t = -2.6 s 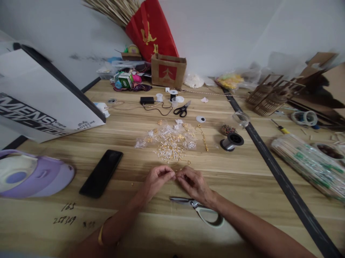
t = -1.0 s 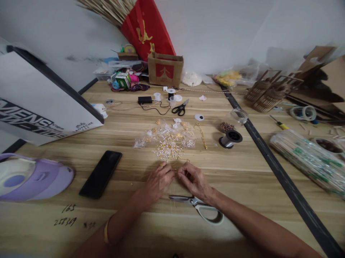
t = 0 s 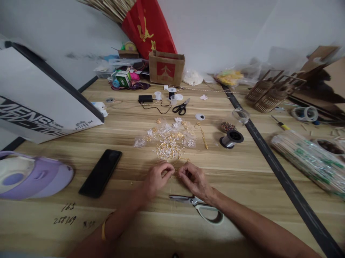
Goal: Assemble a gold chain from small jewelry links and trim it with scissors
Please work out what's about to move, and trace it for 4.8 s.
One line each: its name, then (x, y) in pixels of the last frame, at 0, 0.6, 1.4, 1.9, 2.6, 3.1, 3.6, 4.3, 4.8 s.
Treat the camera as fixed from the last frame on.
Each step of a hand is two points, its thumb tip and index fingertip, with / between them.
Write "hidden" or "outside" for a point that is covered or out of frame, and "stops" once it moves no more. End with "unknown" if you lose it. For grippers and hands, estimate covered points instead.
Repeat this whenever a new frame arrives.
left hand: (173, 171)/(174, 173) (169, 171)/(169, 171) (175, 175)/(175, 176) (176, 176)/(176, 178) (177, 179)/(177, 179) (174, 174)/(174, 176) (174, 174)/(174, 175) (175, 175)/(174, 176) (176, 177)/(176, 179)

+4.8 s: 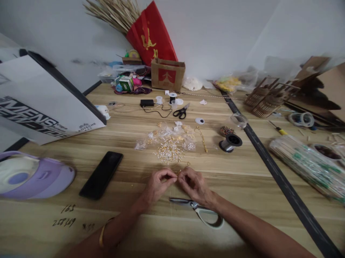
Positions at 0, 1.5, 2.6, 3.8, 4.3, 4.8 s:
left hand: (176, 179)/(176, 181) (174, 175)/(175, 178) (172, 172)/(172, 174) (174, 175)/(173, 177) (171, 182)/(171, 184) (170, 180)/(168, 182)
right hand: (180, 180)/(180, 182) (180, 179)/(179, 180) (182, 176)/(178, 175) (182, 177)/(178, 175) (191, 167)/(183, 172) (189, 165)/(186, 164)

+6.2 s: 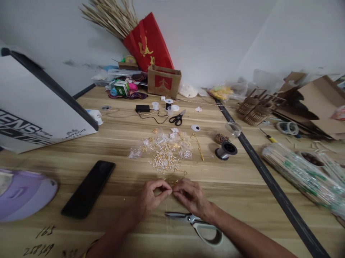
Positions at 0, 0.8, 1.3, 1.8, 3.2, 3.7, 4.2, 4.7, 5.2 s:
left hand: (170, 191)/(170, 195) (171, 191)/(171, 195) (170, 190)/(169, 194) (169, 187)/(169, 190) (171, 165)/(172, 168) (172, 162)/(171, 167) (170, 163)/(170, 167) stops
right hand: (175, 194)/(173, 195) (176, 193)/(174, 195) (176, 193)/(174, 194) (179, 187)/(178, 191) (183, 178)/(184, 181) stops

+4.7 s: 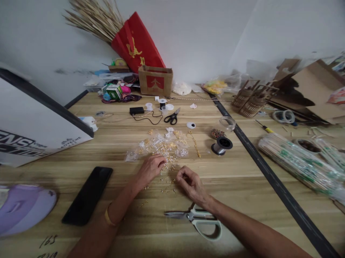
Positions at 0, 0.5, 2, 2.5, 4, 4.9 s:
small jewelry bead: hidden (164, 162) (163, 160) stops
left hand: (164, 163)/(167, 165) (165, 164)/(166, 166) (164, 161)/(164, 161) (164, 159)/(161, 159) (162, 155)/(162, 156) (165, 157)/(163, 159)

